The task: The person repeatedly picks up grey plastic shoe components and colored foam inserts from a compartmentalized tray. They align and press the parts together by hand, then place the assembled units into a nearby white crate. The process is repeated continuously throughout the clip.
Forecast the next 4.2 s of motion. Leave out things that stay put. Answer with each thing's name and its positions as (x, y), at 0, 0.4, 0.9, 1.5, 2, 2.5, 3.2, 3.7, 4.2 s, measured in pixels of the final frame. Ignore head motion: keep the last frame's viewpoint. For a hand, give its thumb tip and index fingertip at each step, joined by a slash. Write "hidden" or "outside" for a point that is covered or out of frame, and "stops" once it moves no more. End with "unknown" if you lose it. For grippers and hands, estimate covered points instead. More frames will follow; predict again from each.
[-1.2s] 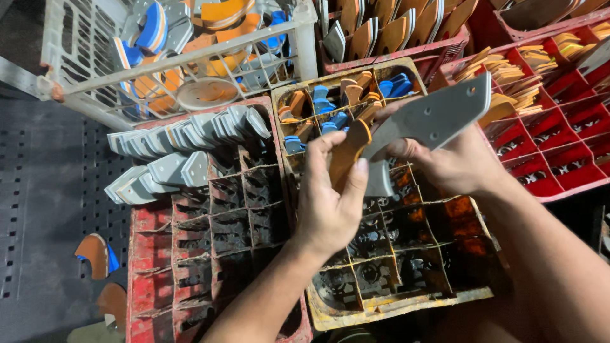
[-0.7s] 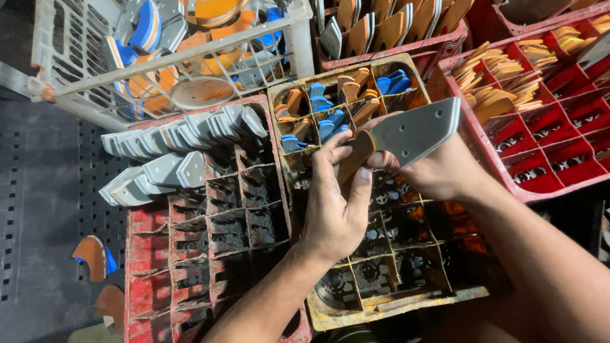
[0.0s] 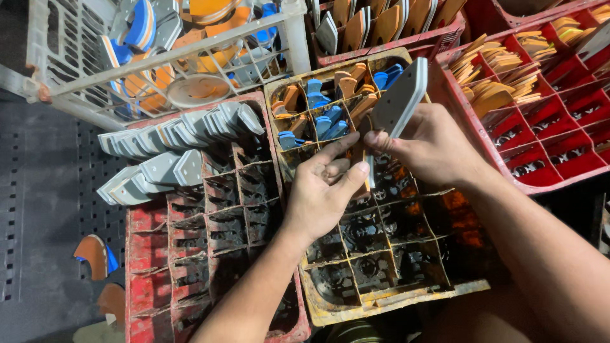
grey plastic shoe component: (391, 111) (383, 112) (382, 113) (382, 112) (387, 116) (365, 118) (347, 116) (404, 130) (396, 131)
orange foam insert: (359, 154) (356, 155) (355, 155) (355, 155) (357, 155) (346, 156) (331, 157) (360, 152) (359, 153)
left hand: (364, 167)/(359, 139) (359, 167)/(355, 139) (360, 164)/(353, 138) (360, 166)/(355, 139) (365, 169)/(359, 138) (351, 174)/(352, 143) (341, 172)/(315, 134) (372, 176)/(360, 149) (370, 182)/(366, 180)
right hand: (370, 140)/(369, 133) (363, 145)/(362, 142) (363, 144)/(362, 140) (363, 145)/(363, 142) (363, 149)/(363, 137) (357, 146)/(359, 127) (354, 139)/(358, 125) (364, 158)/(354, 128) (358, 156)/(354, 138)

